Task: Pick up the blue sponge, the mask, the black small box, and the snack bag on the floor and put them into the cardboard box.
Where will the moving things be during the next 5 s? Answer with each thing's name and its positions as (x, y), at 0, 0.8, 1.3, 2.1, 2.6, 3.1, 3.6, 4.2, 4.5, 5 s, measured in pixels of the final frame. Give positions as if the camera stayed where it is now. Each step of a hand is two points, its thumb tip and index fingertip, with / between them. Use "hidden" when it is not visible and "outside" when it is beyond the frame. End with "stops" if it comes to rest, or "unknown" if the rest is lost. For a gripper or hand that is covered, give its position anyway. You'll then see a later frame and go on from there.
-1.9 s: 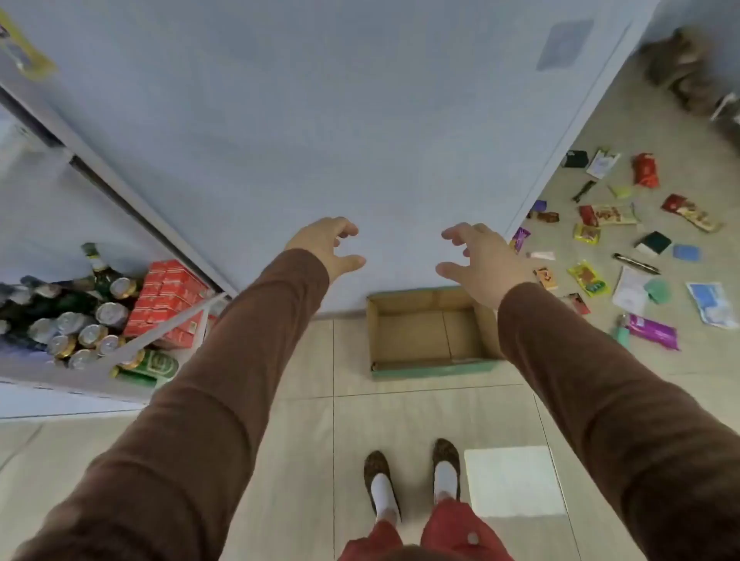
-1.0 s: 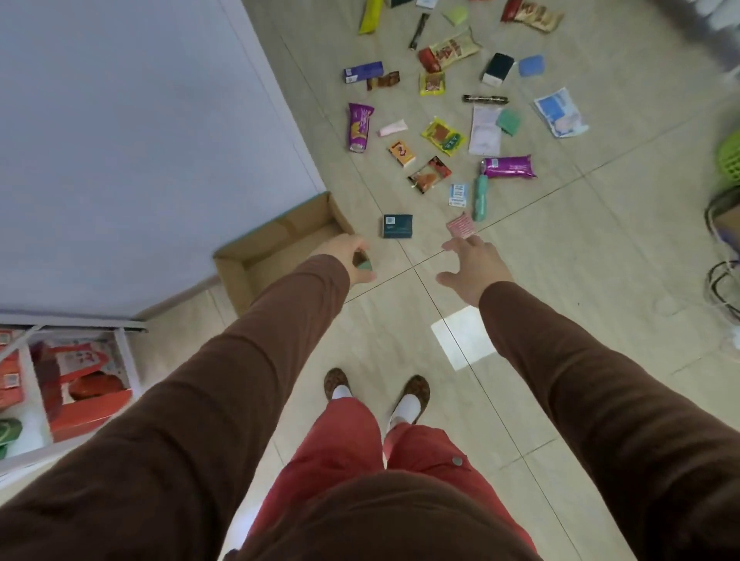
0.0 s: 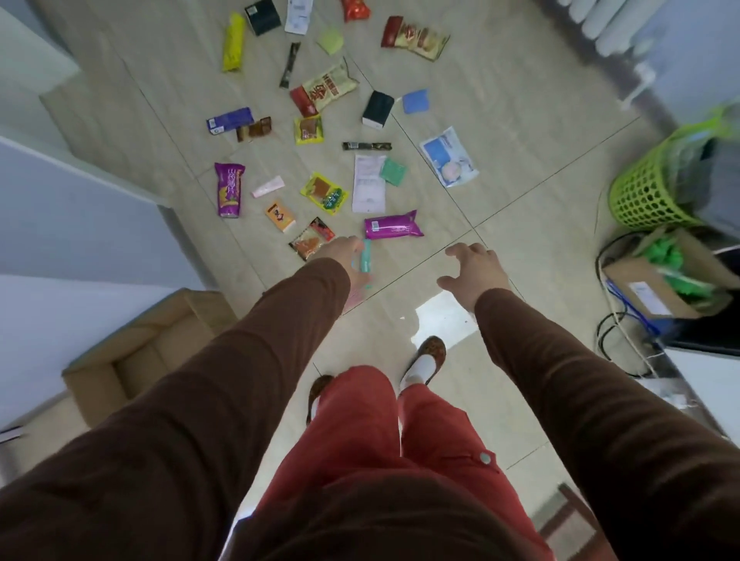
blue sponge: (415, 102) (415, 102) (415, 102) (411, 108) (410, 104) (416, 54) (412, 68) (396, 81) (397, 139) (375, 241)
white and blue mask packet: (449, 157) (449, 157) (449, 157) (447, 155) (436, 139) (390, 116) (394, 121) (405, 135) (420, 200) (404, 309)
small dark green box: (378, 109) (378, 109) (378, 109) (378, 109) (378, 109) (378, 109) (376, 108) (385, 135) (408, 212) (394, 341)
cream and red snack bag: (415, 38) (415, 38) (415, 38) (415, 38) (415, 38) (415, 38) (404, 46) (387, 62) (386, 126) (361, 238)
left hand: (370, 278)/(360, 249) (464, 88)/(439, 82) (477, 69)/(451, 73) (453, 151)/(424, 163) (436, 132)/(433, 140) (395, 102)/(384, 107) (397, 100)/(389, 108) (407, 105)/(412, 111) (429, 169)/(439, 179) (413, 292)/(425, 308)
right hand: (444, 279)/(450, 253) (520, 67)/(512, 58) (512, 21)/(500, 19) (424, 106)/(417, 93) (413, 92)/(417, 91) (416, 41)/(421, 41) (412, 50)/(416, 49) (403, 47)/(398, 48) (411, 113)/(405, 114) (389, 232)/(383, 231)

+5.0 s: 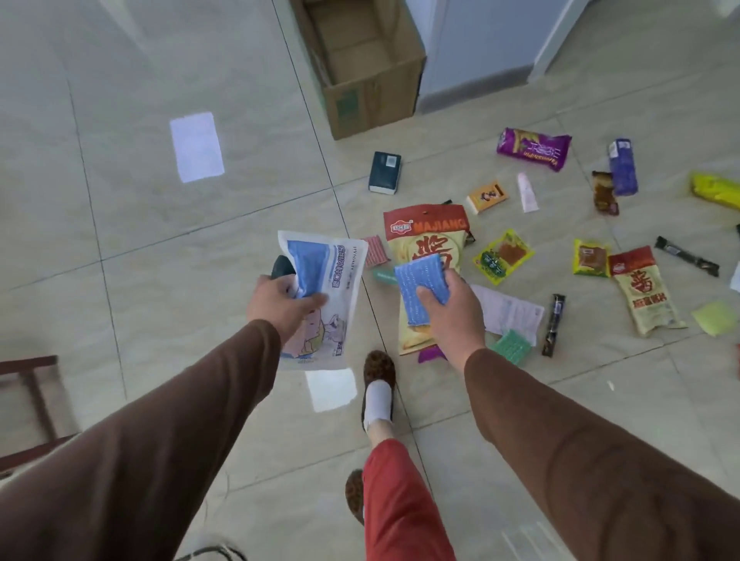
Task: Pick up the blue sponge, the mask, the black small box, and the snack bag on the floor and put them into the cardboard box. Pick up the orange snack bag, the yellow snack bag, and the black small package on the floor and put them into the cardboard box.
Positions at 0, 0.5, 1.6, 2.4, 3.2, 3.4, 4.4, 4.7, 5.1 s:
blue sponge: (421, 286) (344, 187) (357, 66) (348, 54) (348, 54) (348, 54) hidden hidden hidden
white and blue mask packet: (323, 297) (261, 205) (311, 22) (374, 51) (374, 51) (374, 51) hidden hidden hidden
small dark green box: (282, 267) (221, 176) outside (357, 31) (357, 31) (357, 31) hidden hidden hidden
cream and red snack bag: (427, 260) (344, 158) (373, 48) (359, 72) (359, 72) (359, 72) hidden hidden hidden
left hand: (326, 297)/(302, 309) (239, 160)/(234, 169) outside outside (309, 112)/(335, 117) (325, 178)/(348, 182) (542, 382)/(563, 366) (621, 405)/(633, 388) outside
right hand: (420, 286)/(425, 280) (315, 144)/(324, 147) outside outside (301, 163)/(328, 171) (318, 237)/(346, 245) (569, 456)/(590, 454) (677, 483)/(694, 477) outside

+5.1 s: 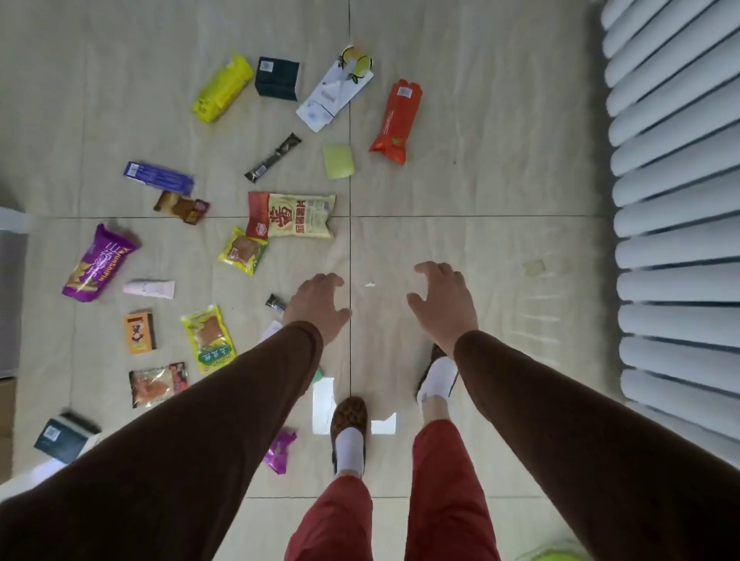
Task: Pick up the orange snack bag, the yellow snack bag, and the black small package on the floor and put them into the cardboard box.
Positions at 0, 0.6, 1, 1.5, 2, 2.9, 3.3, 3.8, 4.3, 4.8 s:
yellow-green sponge: (338, 161) (338, 161) (338, 161) (345, 160) (289, 157) (284, 206) (302, 221) (297, 222) (275, 330) (271, 524)
orange snack bag: (397, 121) (397, 121) (397, 121) (388, 130) (329, 94) (337, 135) (332, 163) (319, 161) (264, 252) (236, 430)
peeler on white card: (335, 89) (335, 89) (335, 89) (335, 89) (335, 96) (385, 132) (380, 153) (379, 148) (331, 213) (313, 374)
black stick sachet: (273, 157) (273, 157) (273, 157) (273, 157) (272, 157) (263, 193) (278, 217) (268, 217) (246, 347) outside
cream and red snack bag: (291, 215) (291, 215) (291, 215) (291, 215) (291, 215) (291, 215) (295, 226) (290, 230) (280, 342) (273, 543)
left hand: (347, 307)/(340, 281) (358, 161)/(344, 147) (344, 148)/(323, 142) (348, 158)/(327, 159) (289, 151)/(276, 148) (284, 187)/(279, 197) (295, 202)/(286, 218) (284, 202)/(273, 211) (258, 328)/(243, 342) outside
right hand: (415, 293)/(418, 267) (415, 120)/(426, 111) (389, 97)/(414, 104) (370, 123)/(393, 124) (328, 94)/(318, 82) (320, 129)/(319, 123) (313, 159)/(313, 157) (290, 153)/(292, 147) (229, 267)/(226, 249) (189, 526)/(191, 476)

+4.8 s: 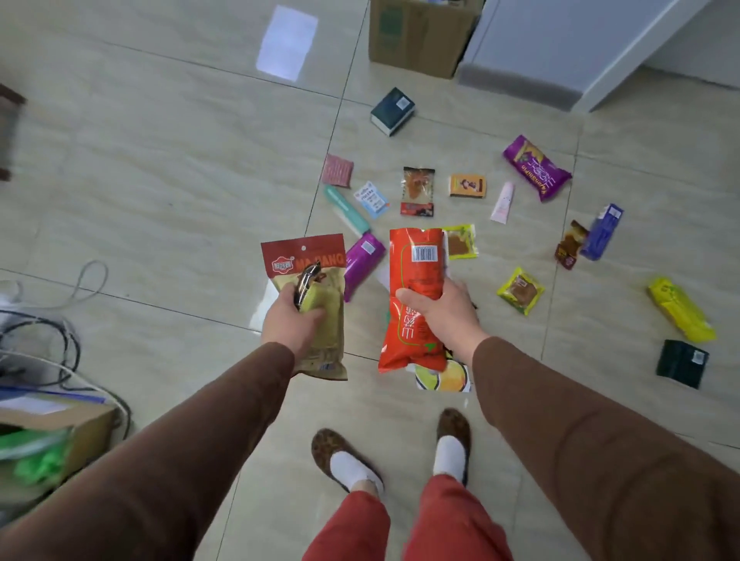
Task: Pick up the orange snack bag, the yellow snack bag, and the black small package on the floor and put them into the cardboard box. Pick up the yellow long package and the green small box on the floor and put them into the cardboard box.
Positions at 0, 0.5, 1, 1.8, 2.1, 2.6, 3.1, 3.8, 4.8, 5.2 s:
yellow-green sponge: (324, 307) (250, 200) (213, 96) outside outside outside outside outside hidden hidden
orange snack bag: (415, 300) (336, 211) (297, 116) outside outside outside (432, 5) (432, 5) (432, 5) hidden
peeler on white card: (442, 374) (354, 277) (292, 177) (316, 41) (344, 11) (383, 13) (432, 28) (432, 28) hidden hidden
black stick sachet: (306, 285) (215, 143) (171, 2) outside outside outside hidden hidden hidden hidden
cream and red snack bag: (309, 305) (228, 185) (194, 75) outside outside outside outside outside hidden hidden
left hand: (322, 311)/(314, 293) (230, 170)/(226, 157) (176, 29)/(177, 21) outside outside outside outside outside (373, 210)/(401, 225) (392, 339)/(419, 339)
right hand: (397, 291)/(414, 279) (292, 163)/(318, 167) (233, 23)/(275, 46) outside outside outside outside outside (335, 259)/(350, 293) (364, 404)/(387, 430)

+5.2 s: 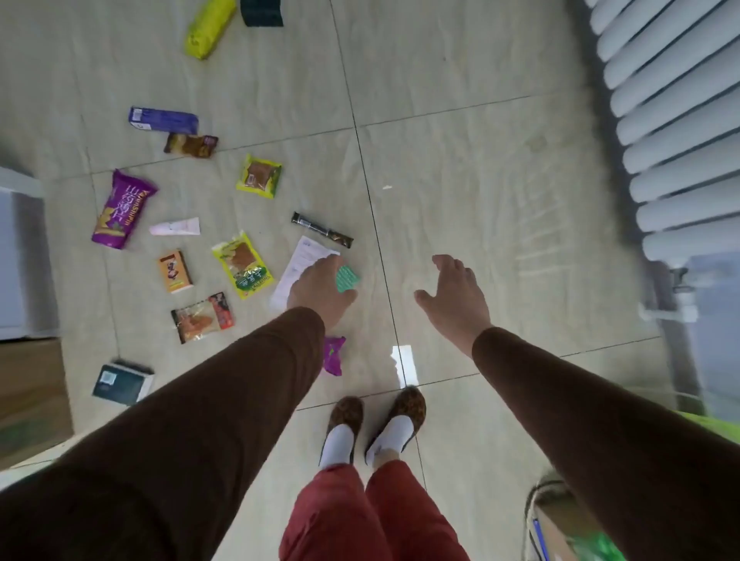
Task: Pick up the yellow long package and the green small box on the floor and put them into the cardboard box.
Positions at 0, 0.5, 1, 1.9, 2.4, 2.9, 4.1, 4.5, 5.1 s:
long yellow package: (210, 27) (210, 27) (210, 27) (210, 27) (215, 34) (198, 77) (187, 129) (189, 134) (210, 131)
small dark green box: (261, 12) (261, 12) (261, 12) (261, 12) (265, 22) (232, 36) (178, 109) (179, 108) (187, 98)
long blue box: (163, 120) (163, 120) (163, 120) (163, 120) (163, 120) (163, 120) (152, 91) (150, 87) (153, 83)
small brown snack packet: (191, 145) (191, 145) (191, 145) (191, 145) (191, 145) (191, 145) hidden (176, 159) (200, 167)
left hand: (352, 290)/(341, 263) (352, 154)/(335, 134) (327, 31)/(306, 24) outside (233, 31)/(204, 18) (215, 65)/(204, 90) (169, 107)/(185, 144) (175, 115)/(188, 144) (193, 113)/(208, 136)
right hand: (422, 291)/(436, 258) (414, 120)/(421, 93) outside outside (265, 16)/outside (225, 37)/(228, 39) (169, 107)/(173, 105) (171, 104)/(174, 104) (177, 89)/(183, 96)

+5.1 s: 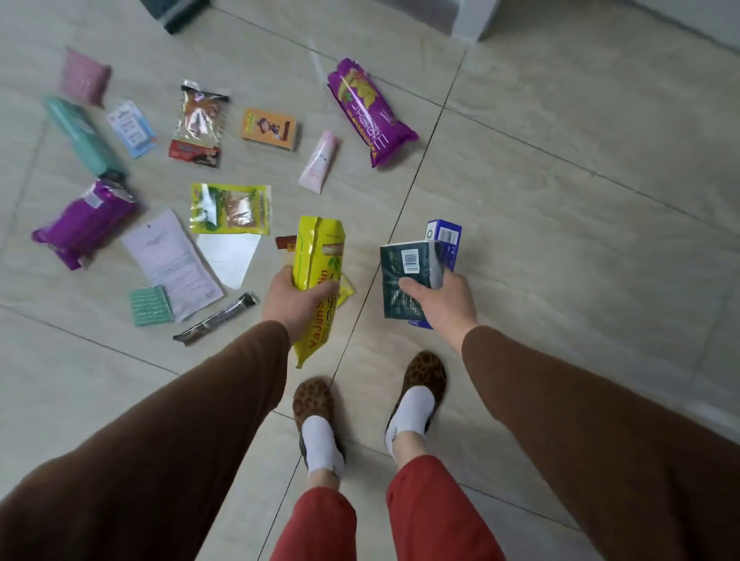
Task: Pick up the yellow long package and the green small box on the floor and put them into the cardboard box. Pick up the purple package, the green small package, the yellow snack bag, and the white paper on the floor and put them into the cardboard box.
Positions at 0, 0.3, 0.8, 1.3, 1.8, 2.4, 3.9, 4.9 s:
long yellow package: (317, 287) (194, 325) outside outside outside outside outside outside
small dark green box: (409, 279) (274, 303) outside outside outside outside outside outside
long blue box: (442, 252) (319, 251) outside outside outside outside outside hidden
small brown snack packet: (287, 245) (100, 293) outside outside outside outside hidden hidden
left hand: (340, 284)/(318, 280) (179, 329)/(164, 318) outside outside outside outside outside outside
right hand: (397, 281)/(411, 276) (259, 307)/(294, 287) outside outside outside outside outside outside

